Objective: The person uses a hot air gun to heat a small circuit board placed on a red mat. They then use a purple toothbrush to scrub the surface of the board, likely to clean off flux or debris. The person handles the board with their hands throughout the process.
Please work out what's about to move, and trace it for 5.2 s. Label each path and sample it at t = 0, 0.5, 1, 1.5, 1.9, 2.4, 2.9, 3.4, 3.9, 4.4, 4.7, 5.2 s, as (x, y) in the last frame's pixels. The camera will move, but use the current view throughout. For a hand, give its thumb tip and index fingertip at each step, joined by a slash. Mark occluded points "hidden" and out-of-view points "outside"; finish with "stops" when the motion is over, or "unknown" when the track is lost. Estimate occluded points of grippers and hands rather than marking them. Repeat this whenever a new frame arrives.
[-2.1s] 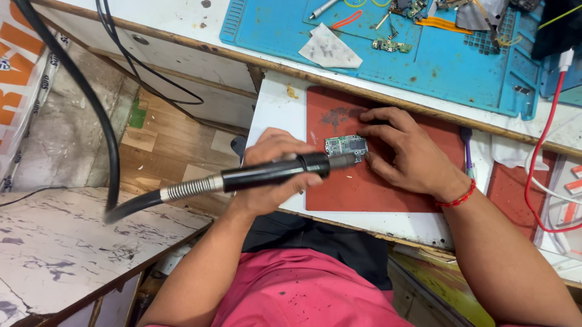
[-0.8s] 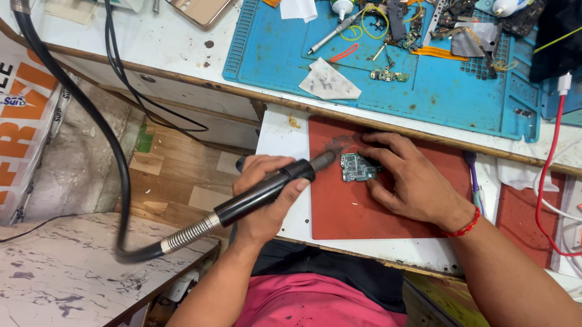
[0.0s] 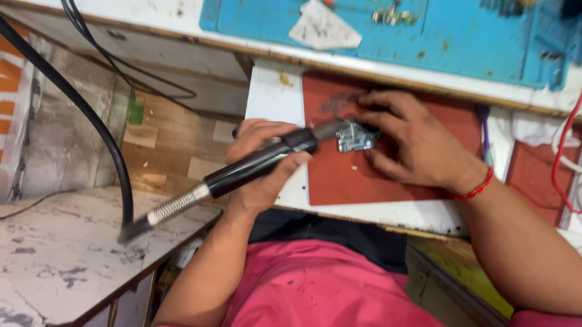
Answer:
small green circuit board: (356, 136) (350, 139) (349, 140) (345, 143) (344, 143) (352, 130) (355, 132) (359, 135) (362, 130) (361, 133) (360, 137) (361, 147)
left hand: (310, 157)/(292, 132) (303, 157)/(289, 136) (307, 154)/(290, 132) (310, 153)/(290, 128) (317, 166)/(303, 140) (312, 163)/(293, 139) (309, 158)/(291, 139) (308, 155)/(289, 135) (304, 149)/(286, 130) (306, 151)/(289, 131) (308, 153)/(294, 136) (309, 158)/(296, 144)

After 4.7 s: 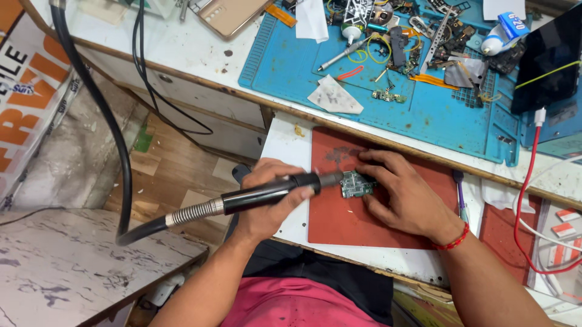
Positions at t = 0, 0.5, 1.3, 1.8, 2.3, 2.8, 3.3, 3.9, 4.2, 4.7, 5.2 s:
black hot air gun: (264, 193) (265, 202) (267, 197) (259, 188) (260, 197) (263, 194) (258, 195) (269, 201) (254, 192) (252, 189) (258, 194)
small green circuit board: (357, 183) (357, 192) (358, 187) (355, 180) (343, 187) (343, 186) (343, 184) (346, 182) (349, 182) (353, 179) (354, 180)
left hand: (313, 190)/(302, 174) (313, 195)/(302, 181) (314, 198)/(306, 179) (304, 182)/(294, 161) (309, 196)/(296, 173) (313, 195)/(301, 174) (308, 195)/(297, 173) (319, 208)/(310, 183) (305, 185)/(292, 168) (301, 186)/(293, 171) (307, 195)/(299, 178)

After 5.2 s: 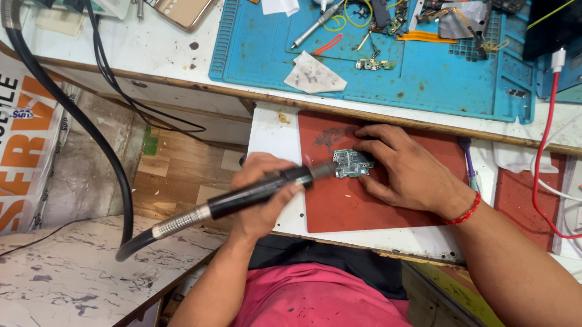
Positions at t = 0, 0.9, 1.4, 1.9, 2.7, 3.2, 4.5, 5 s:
left hand: (302, 187)/(292, 171) (309, 202)/(300, 179) (310, 198)/(300, 176) (310, 199)/(296, 175) (306, 181)/(290, 162) (307, 181)/(290, 159) (298, 177)/(284, 160) (297, 176)/(284, 161)
right hand: (365, 180)/(359, 147) (365, 180)/(358, 147) (363, 180)/(357, 146) (362, 184)/(350, 151) (364, 168)/(352, 139) (367, 171)/(354, 142) (367, 176)/(352, 144) (366, 177)/(352, 144)

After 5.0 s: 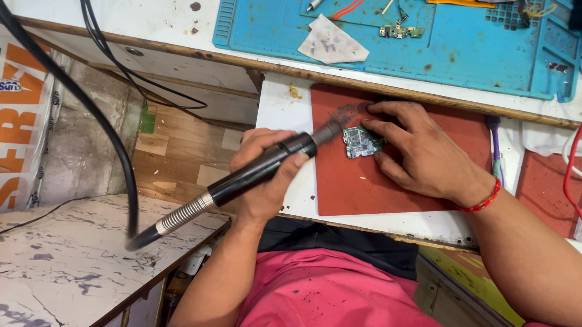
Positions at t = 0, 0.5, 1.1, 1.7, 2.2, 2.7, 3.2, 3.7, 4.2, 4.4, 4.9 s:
black hot air gun: (254, 172) (255, 172) (264, 181) (263, 179) (267, 178) (271, 180) (269, 182) (264, 179) stops
left hand: (307, 155)/(292, 139) (308, 156)/(291, 139) (322, 182)/(308, 152) (320, 173)/(304, 152) (324, 173)/(308, 150) (327, 180)/(316, 157) (326, 181)/(311, 156) (319, 175)/(306, 152) (321, 174)/(306, 153) (323, 183)/(310, 157) (320, 179)/(307, 155)

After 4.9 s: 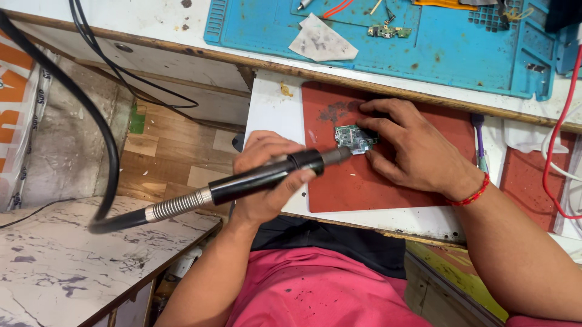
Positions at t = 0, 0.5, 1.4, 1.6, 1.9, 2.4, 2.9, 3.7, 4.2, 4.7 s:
black hot air gun: (256, 179) (259, 179) (251, 163) (249, 164) (251, 164) (254, 166) (254, 168) (256, 173) stops
small green circuit board: (356, 139) (353, 142) (344, 143) (345, 139) (346, 139) (346, 141) (356, 138) (360, 131) (359, 134) (356, 135)
left hand: (313, 174)/(300, 151) (312, 181)/(303, 154) (306, 153)/(290, 132) (304, 153)/(289, 136) (303, 152)/(288, 134) (307, 156)/(292, 135) (309, 159)/(293, 140) (311, 167)/(296, 148) (311, 167)/(299, 148) (314, 172)/(303, 149)
right hand: (372, 156)/(362, 122) (374, 157)/(358, 124) (369, 149)/(358, 118) (368, 144)/(360, 117) (369, 145)/(362, 118) (367, 146)/(362, 121) (366, 159)/(361, 115) (372, 150)/(364, 113) stops

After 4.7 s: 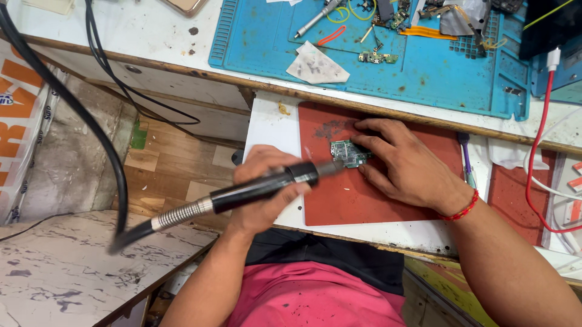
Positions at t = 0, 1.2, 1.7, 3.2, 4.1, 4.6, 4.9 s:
small green circuit board: (349, 153) (340, 162) (339, 163) (349, 156) stops
left hand: (309, 188)/(299, 166) (309, 178)/(294, 157) (303, 177)/(293, 160) (306, 182)/(294, 165) (302, 178)/(285, 159) (310, 188)/(298, 168) (302, 172)/(286, 153)

